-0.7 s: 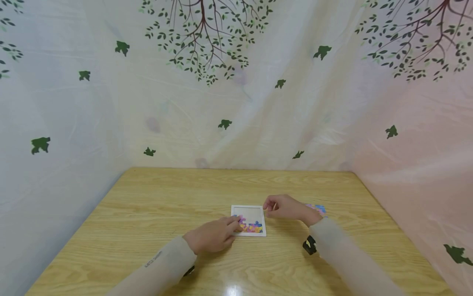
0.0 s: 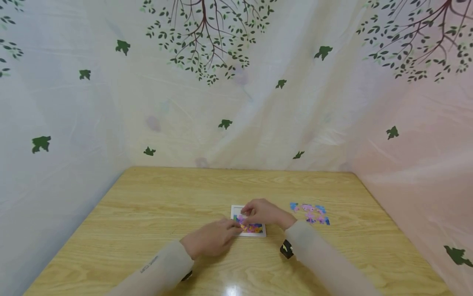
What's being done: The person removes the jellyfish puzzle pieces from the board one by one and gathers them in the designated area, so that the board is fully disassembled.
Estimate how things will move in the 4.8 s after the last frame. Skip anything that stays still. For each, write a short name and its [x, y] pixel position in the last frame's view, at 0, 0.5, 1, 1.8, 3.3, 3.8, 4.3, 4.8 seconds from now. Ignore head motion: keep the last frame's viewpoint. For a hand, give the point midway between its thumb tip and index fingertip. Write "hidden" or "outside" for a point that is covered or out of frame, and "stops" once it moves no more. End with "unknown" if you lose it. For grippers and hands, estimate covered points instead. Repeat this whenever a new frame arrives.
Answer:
green and purple puzzle piece: [239, 220] [239, 220] [239, 220] [239, 218] [293, 215] [296, 217] stops
right hand: [243, 218] [241, 220] [242, 220] [240, 216] [295, 214] [297, 215] [296, 214] [284, 215]

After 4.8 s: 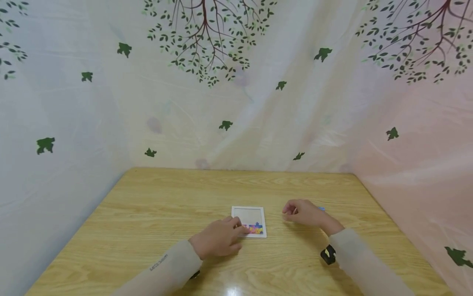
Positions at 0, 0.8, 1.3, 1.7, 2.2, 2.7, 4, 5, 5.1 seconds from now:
orange and blue corner puzzle piece: [258, 229] [258, 229] [258, 229] [258, 229] [258, 228] [260, 228] [325, 234] stops
right hand: [284, 216] [259, 228] [259, 229] [260, 229] [260, 228] [261, 225] [324, 230] stops

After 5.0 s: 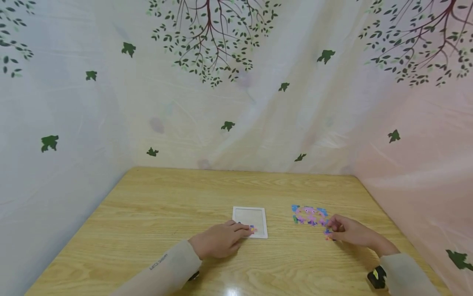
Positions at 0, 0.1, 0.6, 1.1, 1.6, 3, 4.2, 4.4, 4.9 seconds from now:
pink and orange edge puzzle piece: [251, 229] [251, 229] [251, 229] [251, 229] [251, 229] [250, 228] [267, 226] [280, 224] [305, 224]
left hand: [248, 236] [248, 236] [248, 235] [247, 236] [240, 237] stops
right hand: [328, 232] [328, 230] [307, 220] [272, 223] [254, 228] [252, 228] [267, 225] [278, 222] [305, 221]

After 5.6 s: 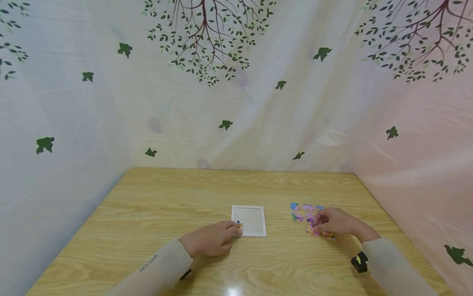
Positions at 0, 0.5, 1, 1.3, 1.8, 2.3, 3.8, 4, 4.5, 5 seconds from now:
yellow and pink corner puzzle piece with blue tab: [239, 226] [239, 226] [239, 226] [239, 226] [239, 226] [239, 226] [236, 227] [237, 227] [249, 223] [279, 220]
right hand: [315, 229] [314, 228] [310, 224] [299, 222] [273, 224] [248, 223] [238, 225] [239, 225] [248, 220] [277, 217]

